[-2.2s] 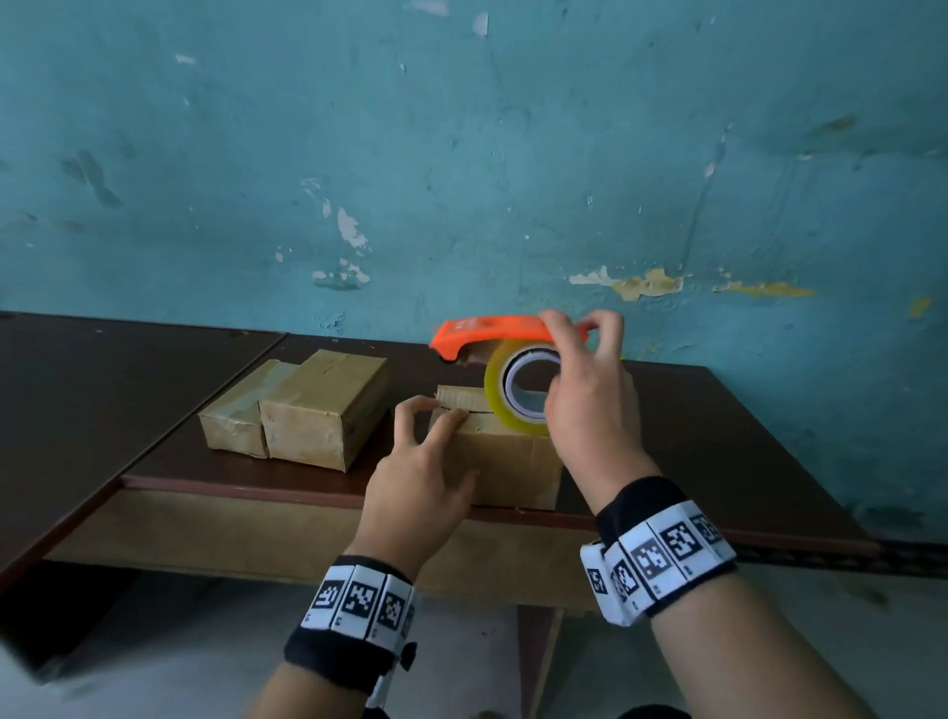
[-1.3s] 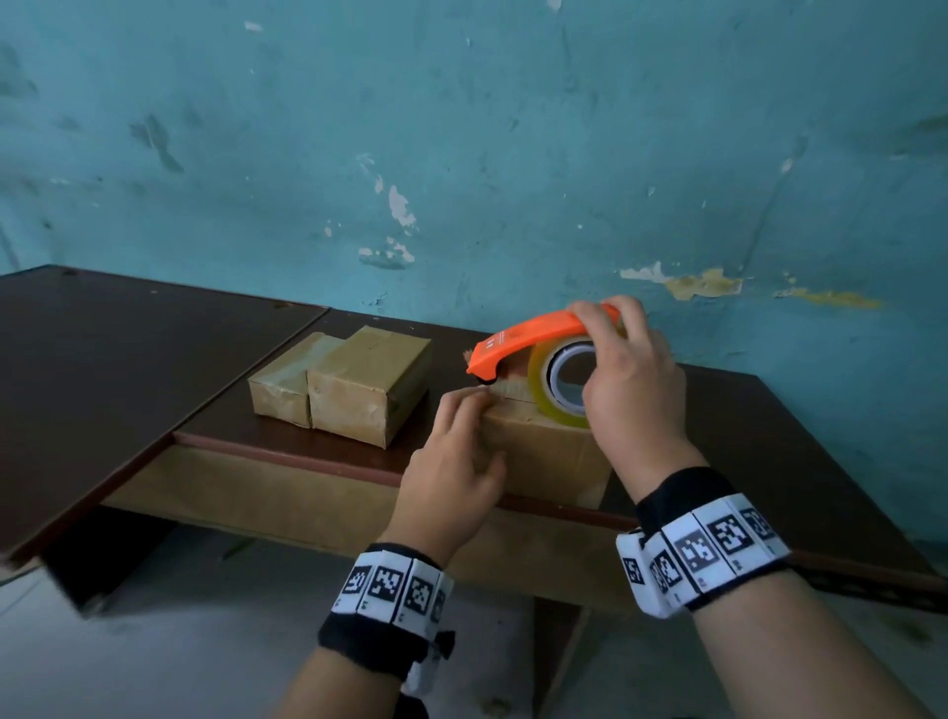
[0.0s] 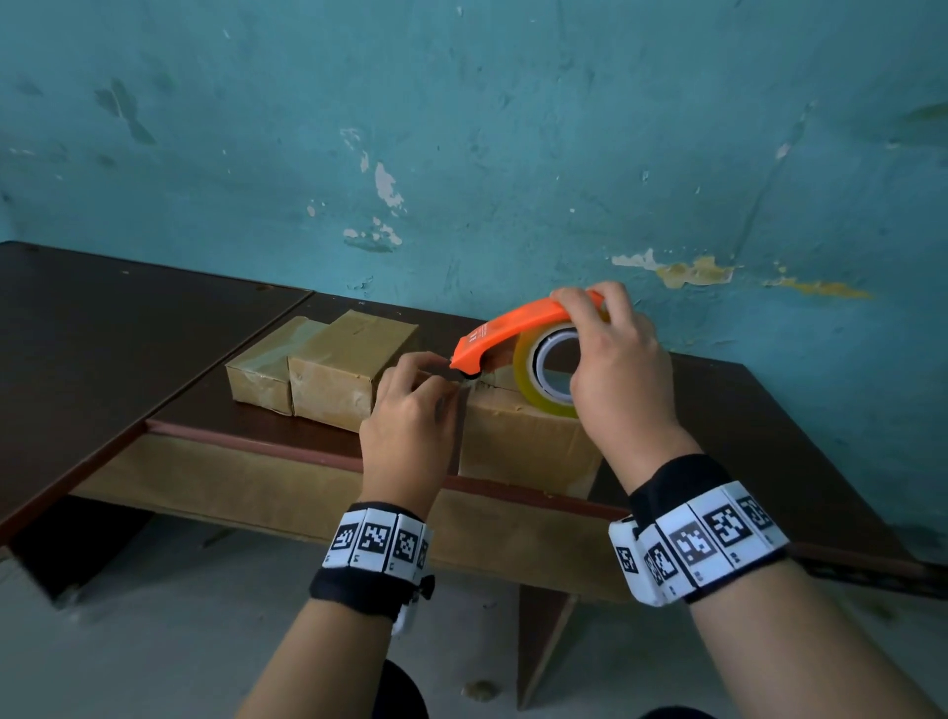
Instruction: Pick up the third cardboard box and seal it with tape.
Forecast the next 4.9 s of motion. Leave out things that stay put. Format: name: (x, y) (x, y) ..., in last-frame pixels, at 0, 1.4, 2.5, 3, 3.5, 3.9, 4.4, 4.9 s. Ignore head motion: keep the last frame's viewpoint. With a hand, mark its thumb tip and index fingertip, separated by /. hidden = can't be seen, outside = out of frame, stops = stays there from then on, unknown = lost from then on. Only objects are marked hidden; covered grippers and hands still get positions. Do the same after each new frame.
orange tape dispenser with yellowish tape roll: (536, 353) (538, 352) (568, 353) (583, 356) (581, 352) (581, 353) (619, 355) (622, 356)
brown cardboard box: (529, 434) (529, 434) (548, 438) (554, 439) (561, 437) (558, 439) stops
left hand: (458, 389)/(451, 396) (511, 412)/(505, 368) (513, 412)/(496, 400) (518, 414)/(503, 390) (534, 424)/(520, 385) (545, 428)/(505, 404) stops
right hand: (602, 351)/(565, 302) (597, 361)/(564, 305) (634, 352)/(587, 305) (650, 362)/(610, 308) (659, 356)/(609, 299) (658, 353)/(604, 303) (686, 343)/(640, 298) (689, 347)/(663, 307)

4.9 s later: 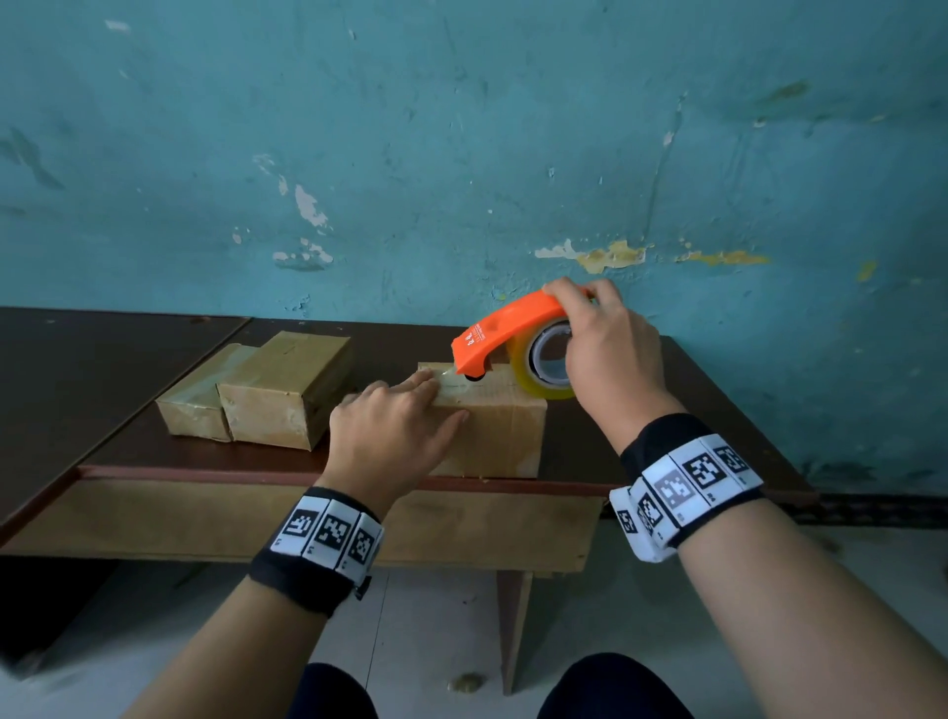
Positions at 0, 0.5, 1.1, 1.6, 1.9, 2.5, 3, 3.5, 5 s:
orange tape dispenser with yellowish tape roll: (529, 342) (520, 342) (538, 351) (566, 382) (565, 381) (575, 389) (576, 391) (581, 387) (572, 411)
left hand: (461, 414)/(430, 398) (515, 441)/(462, 402) (491, 449)/(456, 396) (493, 448)/(460, 393) (491, 447)/(458, 394) (491, 443)/(456, 394) (492, 444)/(456, 395) (492, 445)/(458, 395) (479, 448)/(452, 396)
right hand: (585, 327)/(557, 293) (576, 330)/(542, 298) (585, 338)/(560, 302) (611, 384)/(615, 343) (617, 379)/(589, 327) (633, 392)/(603, 335) (625, 398)/(603, 338) (630, 392)/(612, 342) (610, 376)/(588, 367)

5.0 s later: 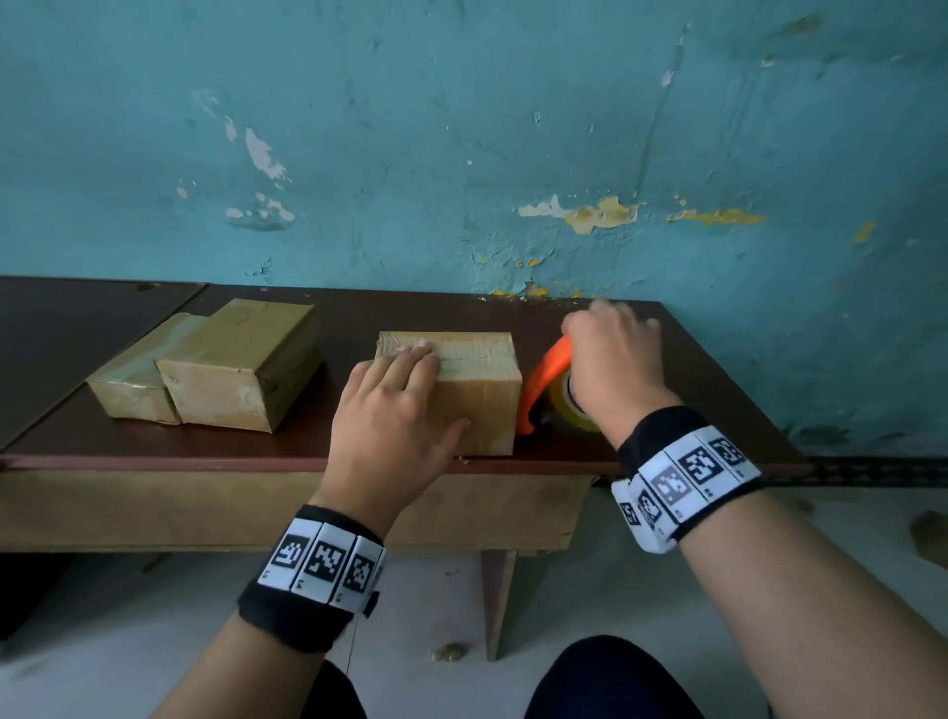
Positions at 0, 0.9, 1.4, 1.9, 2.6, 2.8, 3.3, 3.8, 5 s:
orange tape dispenser with yellowish tape roll: (560, 385) (622, 408) stops
brown cardboard box: (447, 393) (448, 394) (448, 394) (437, 394) (435, 368) (433, 382) (434, 405) (417, 392) (413, 379)
left hand: (458, 428)/(427, 371) (453, 420)/(440, 366) (448, 418)/(440, 363) (405, 379)/(402, 375) (389, 392)/(372, 346) (380, 409)/(327, 337) (407, 457)/(397, 402) (387, 423)/(392, 424) (376, 447)/(389, 396)
right hand: (601, 347)/(577, 337) (548, 343)/(554, 315) (476, 382)/(494, 342) (475, 380)/(515, 345) (509, 400)/(505, 365) (512, 400)/(499, 359) (468, 381)/(473, 365) (428, 395)/(445, 369) (438, 377)/(430, 366)

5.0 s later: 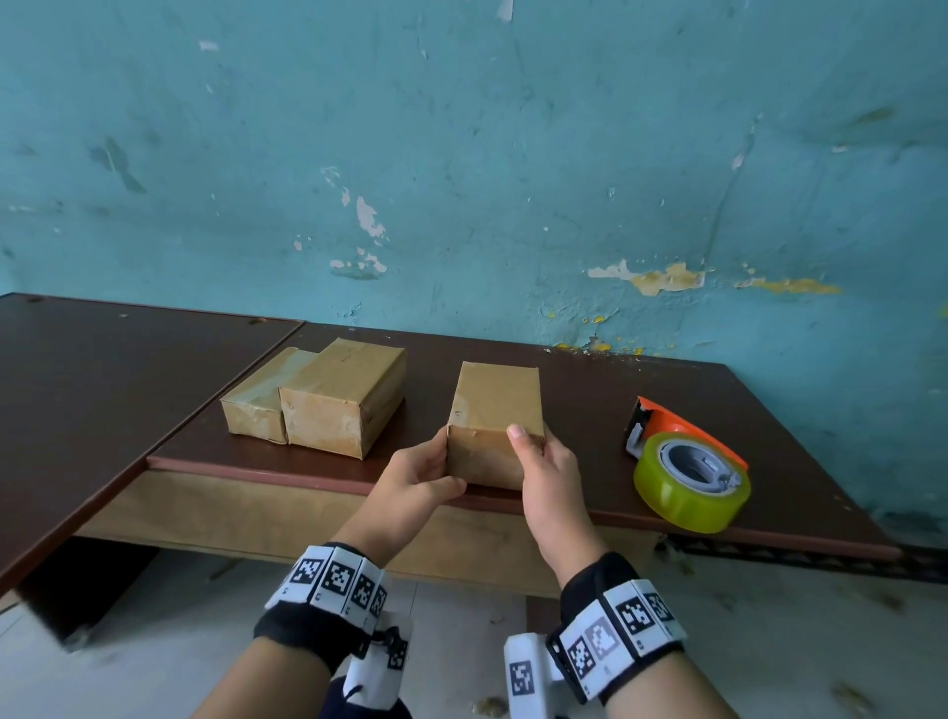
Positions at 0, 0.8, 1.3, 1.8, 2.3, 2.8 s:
left hand: (460, 482)/(477, 436) (453, 476)/(479, 439) (421, 454)/(432, 397) (292, 415)/(301, 377) (274, 432)/(244, 387) (277, 382)/(263, 366)
right hand: (518, 423)/(510, 412) (523, 422)/(512, 416) (520, 419)/(515, 411) (495, 407)/(541, 382) (477, 434)/(497, 393) (478, 437)/(495, 390)

